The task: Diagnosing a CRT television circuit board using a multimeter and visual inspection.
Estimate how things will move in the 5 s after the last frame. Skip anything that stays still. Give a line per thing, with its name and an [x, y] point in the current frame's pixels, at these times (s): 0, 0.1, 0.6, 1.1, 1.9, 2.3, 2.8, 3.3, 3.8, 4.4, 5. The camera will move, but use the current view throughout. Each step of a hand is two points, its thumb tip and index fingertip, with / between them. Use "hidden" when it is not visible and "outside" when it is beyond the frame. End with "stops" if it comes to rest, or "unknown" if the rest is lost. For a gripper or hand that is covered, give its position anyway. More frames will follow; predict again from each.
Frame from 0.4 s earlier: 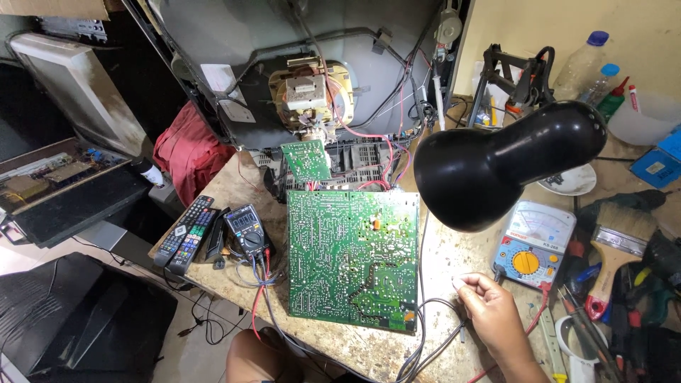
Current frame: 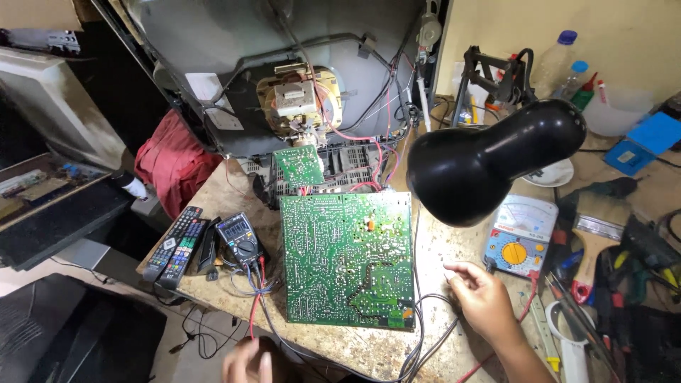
large CRT main circuit board: [348, 259] [348, 259] [341, 262] [340, 278] [329, 311] [332, 320] [336, 304] [347, 289] [340, 257] [344, 235] [345, 235]
left hand: [266, 352]/[258, 343] [271, 314]/[266, 296] [261, 246]/[273, 250] [245, 275]/[260, 259] [234, 318]/[238, 298] [238, 335]/[251, 311] [238, 338]/[233, 334] [266, 357]/[249, 291] [278, 329]/[254, 268] [299, 301]/[277, 257] [293, 297]/[268, 259]
right hand: [453, 279]/[444, 268] [442, 274]/[437, 258] [408, 257]/[406, 241] [415, 291]/[419, 284] [410, 337]/[411, 331] [412, 345]/[419, 335] [438, 341]/[429, 327] [445, 304]/[439, 277] [433, 277]/[427, 260] [423, 251]/[418, 236] [434, 260]/[427, 250]

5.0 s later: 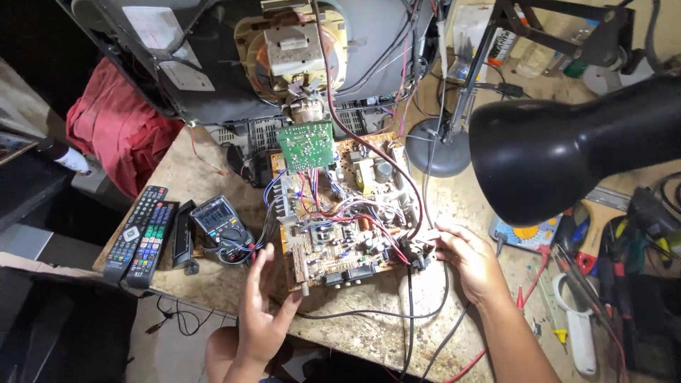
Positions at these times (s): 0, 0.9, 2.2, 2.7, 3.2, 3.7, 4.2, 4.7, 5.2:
left hand: [299, 293]/[265, 252] [294, 291]/[280, 254] [287, 293]/[280, 252] [287, 290]/[280, 249] [287, 285]/[275, 250] [287, 291]/[279, 252] stops
right hand: [446, 237]/[437, 225] [433, 261]/[428, 242] [429, 255]/[421, 237] [429, 256]/[422, 239] [435, 258]/[427, 240] [447, 243]/[444, 231] [450, 245]/[442, 232] [436, 260]/[427, 244] [434, 259]/[422, 246]

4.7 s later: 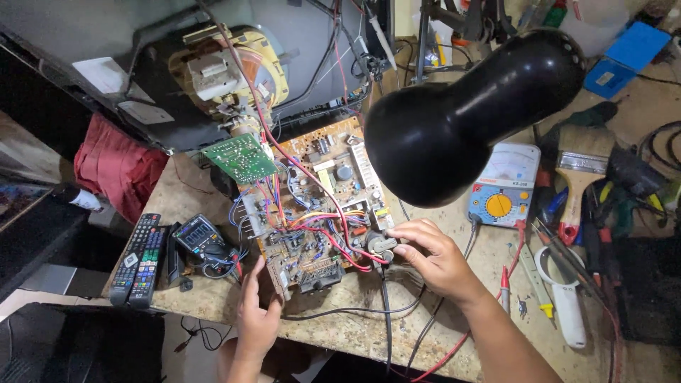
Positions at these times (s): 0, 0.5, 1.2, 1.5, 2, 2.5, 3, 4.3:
right hand: [397, 249]/[388, 234] [397, 248]/[385, 238] [410, 217]/[403, 204] [381, 218]/[382, 204] [383, 218]/[383, 206] [382, 218]/[383, 207] [415, 211]/[413, 201] [413, 214]/[413, 203]

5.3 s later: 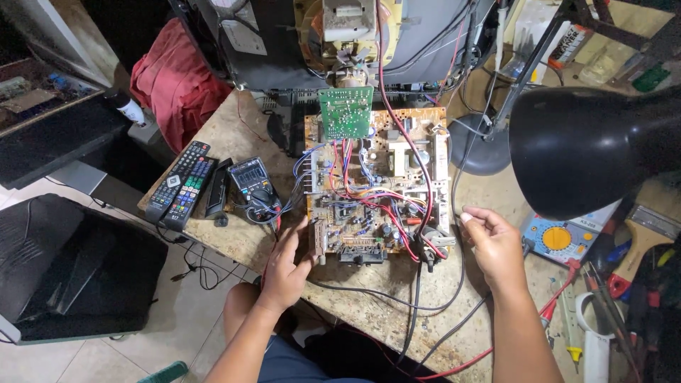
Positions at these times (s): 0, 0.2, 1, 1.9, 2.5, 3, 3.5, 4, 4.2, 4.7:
right hand: [466, 217]/[468, 207] [466, 217]/[467, 207] [465, 218]/[467, 208] [465, 219]/[461, 208] [466, 219]/[463, 209] [467, 220]/[464, 207] [467, 218]/[464, 206] [467, 217]/[466, 205] [470, 223]/[467, 221] [433, 261]/[427, 265]

